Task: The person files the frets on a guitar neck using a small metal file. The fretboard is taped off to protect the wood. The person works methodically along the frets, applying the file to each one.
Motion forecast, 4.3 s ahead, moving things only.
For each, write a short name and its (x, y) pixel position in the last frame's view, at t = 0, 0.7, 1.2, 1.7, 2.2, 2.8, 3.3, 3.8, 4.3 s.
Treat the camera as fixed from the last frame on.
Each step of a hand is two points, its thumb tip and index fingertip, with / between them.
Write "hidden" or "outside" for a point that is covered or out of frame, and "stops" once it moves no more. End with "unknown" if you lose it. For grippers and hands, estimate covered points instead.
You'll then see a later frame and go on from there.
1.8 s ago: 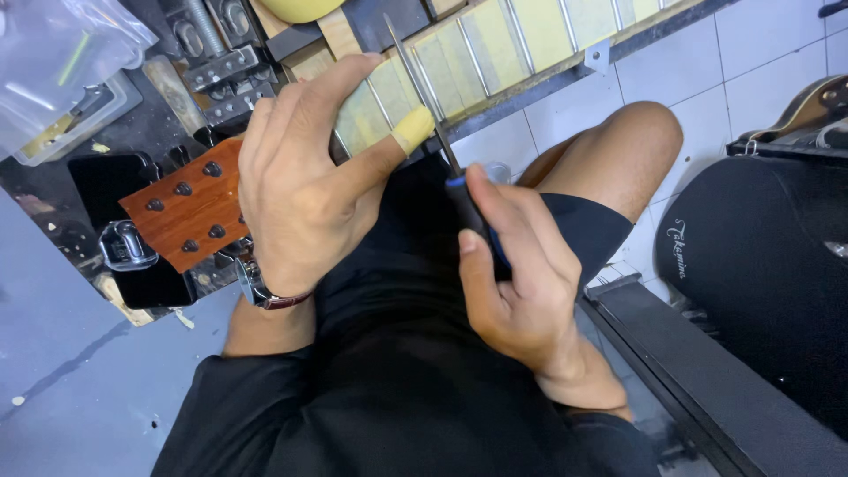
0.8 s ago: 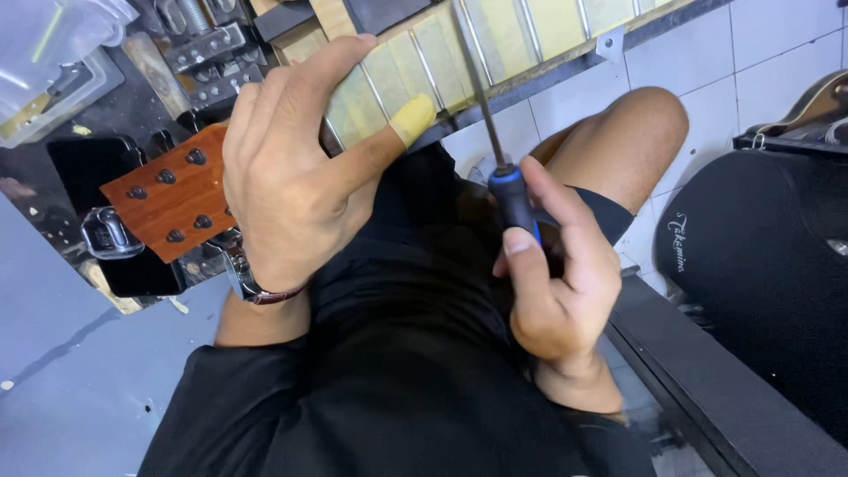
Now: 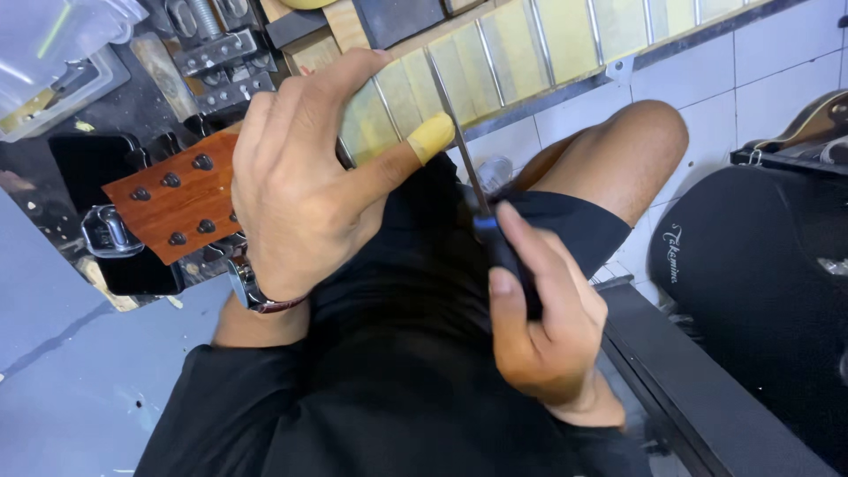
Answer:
metal file with black and blue handle: (480, 201) (489, 227) (489, 210) (490, 219) (590, 176) (532, 197) (522, 206) (515, 186) (528, 217)
left hand: (415, 127)/(402, 133) (411, 128)/(416, 141) (413, 129)/(389, 84) (421, 143)/(389, 77) (396, 129)/(389, 125) (381, 139)/(413, 148) (447, 116)/(409, 81) (453, 112)/(393, 52) (452, 118)/(395, 56)
right hand: (509, 268)/(509, 215) (519, 287)/(516, 231) (525, 273)/(518, 209) (522, 284)/(520, 224) (585, 246)/(616, 178) (546, 264)/(573, 192) (527, 273)/(537, 232) (524, 259)/(546, 204) (537, 275)/(555, 227)

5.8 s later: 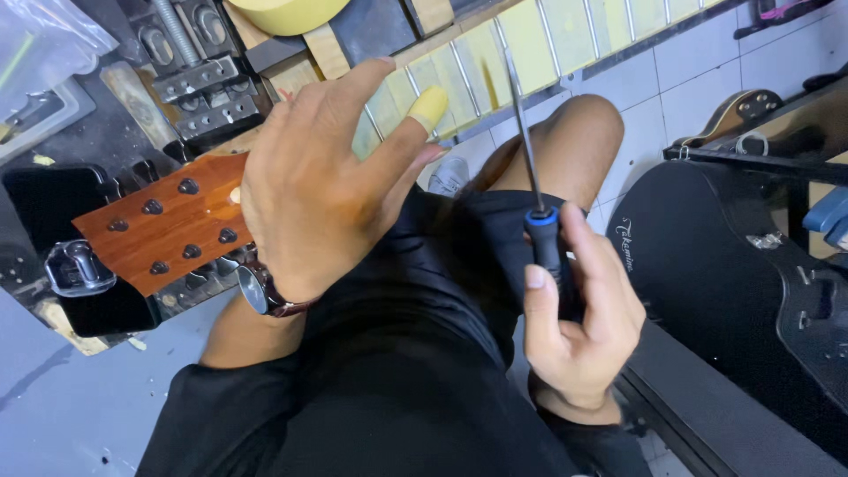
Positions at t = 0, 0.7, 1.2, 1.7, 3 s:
metal file with black and blue handle: (538, 199) (478, 142) (479, 130) (517, 221) (479, 121)
left hand: (439, 134)/(404, 127) (422, 124)/(424, 111) (429, 120)/(430, 124) (436, 132)/(368, 74) (426, 124)/(424, 127)
right hand: (539, 265)/(572, 213) (488, 209)/(497, 150) (491, 204)/(504, 134) (541, 271)/(544, 227) (504, 186)/(511, 116)

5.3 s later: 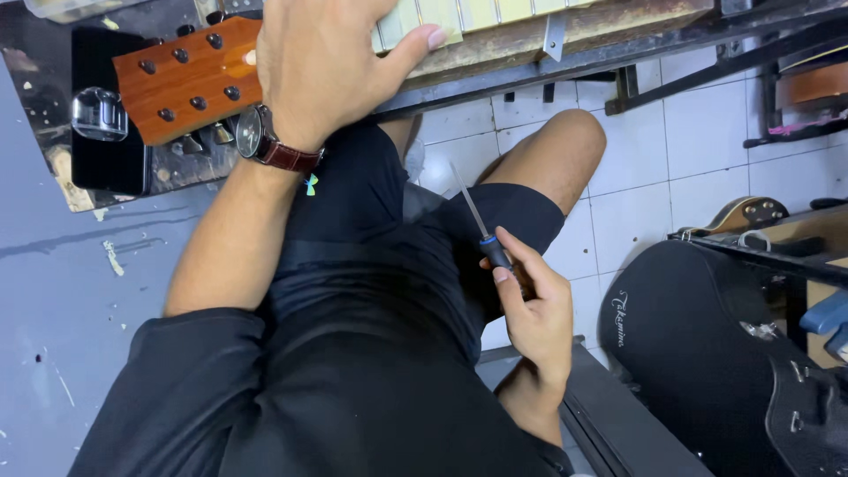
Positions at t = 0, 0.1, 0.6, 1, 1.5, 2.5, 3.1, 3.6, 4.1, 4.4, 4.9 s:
metal file with black and blue handle: (484, 231) (486, 224) (493, 132) (479, 66) (511, 87) (487, 141) (499, 121) (476, 36) (482, 75) (479, 48) (477, 37)
right hand: (501, 269)/(498, 232) (504, 262)/(502, 225) (507, 187)/(514, 140) (486, 121)/(494, 69) (512, 144)/(530, 101) (489, 190)/(501, 153) (507, 172)/(526, 132) (494, 95)/(499, 38) (497, 129)/(503, 85) (501, 97)/(503, 54) (492, 91)/(498, 36)

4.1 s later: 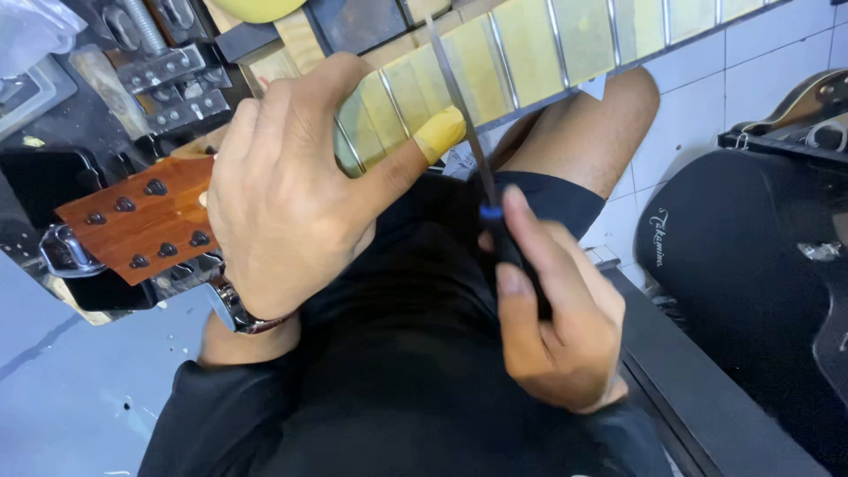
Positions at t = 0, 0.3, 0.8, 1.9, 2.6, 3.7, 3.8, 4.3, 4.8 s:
metal file with black and blue handle: (485, 186) (476, 154) (472, 153) (536, 211) (521, 154) (545, 225) (531, 172) (528, 167) (521, 152)
left hand: (418, 142)/(352, 75) (420, 140)/(353, 78) (411, 150)/(356, 76) (460, 125)/(434, 41) (452, 113)/(420, 55) (467, 110)/(438, 81) (438, 87)/(464, 109) (464, 129)/(425, 48) (471, 134)/(418, 46)
right hand: (511, 262)/(514, 198) (512, 228)/(509, 155) (500, 228)/(501, 150) (547, 274)/(538, 238) (531, 227)/(544, 168) (552, 289)/(546, 258) (543, 240)/(525, 190) (534, 237)/(540, 191) (525, 222)/(533, 175)

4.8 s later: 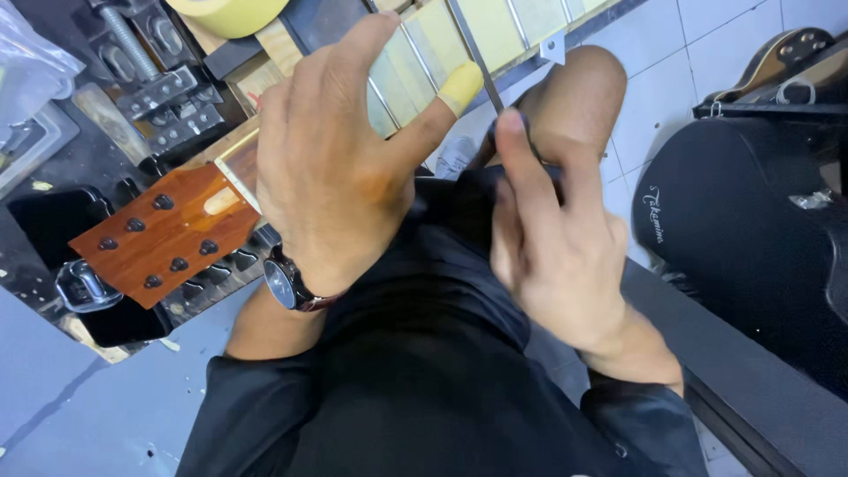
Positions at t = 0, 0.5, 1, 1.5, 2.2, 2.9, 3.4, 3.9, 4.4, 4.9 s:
metal file with black and blue handle: (498, 109) (536, 165) (508, 117) (534, 76) (577, 159) (562, 161) (557, 153) (529, 95) (596, 75) (556, 161)
left hand: (447, 93)/(387, 21) (440, 97)/(382, 18) (450, 81)/(390, 19) (435, 104)/(428, 92) (494, 244)/(512, 241) (471, 65)/outside (489, 72)/outside (481, 63)/outside (415, 51)/(460, 75) (412, 58)/(473, 63)
right hand: (514, 179)/(512, 125) (570, 223)/(563, 173) (547, 174)/(538, 123) (563, 144)/(563, 82) (546, 202)/(580, 162) (580, 219)/(584, 183) (579, 210)/(579, 168) (545, 164)/(557, 101) (595, 150)/(629, 87) (572, 217)/(573, 178)

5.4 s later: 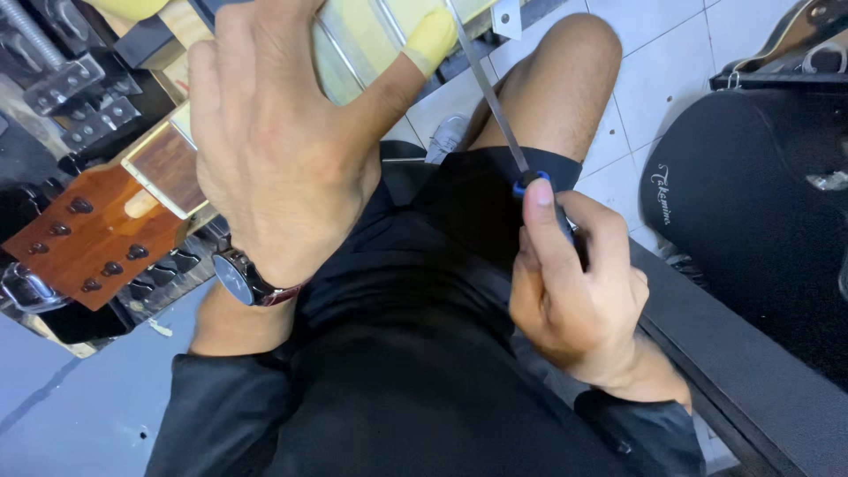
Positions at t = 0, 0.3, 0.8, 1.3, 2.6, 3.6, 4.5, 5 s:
metal file with black and blue handle: (522, 164) (510, 144) (503, 135) (541, 132) (482, 59) (524, 154) (534, 161) (500, 102)
left hand: (413, 47)/outside (413, 45)/outside (421, 50)/outside (362, 26)/(396, 50) (413, 39)/outside (415, 45)/outside (420, 58)/outside (411, 42)/outside
right hand: (541, 234)/(538, 185) (532, 215)/(535, 156) (521, 201)/(525, 146) (576, 196)/(578, 126) (515, 128)/(494, 71) (547, 209)/(536, 168) (568, 219)/(564, 160) (539, 164)/(524, 112)

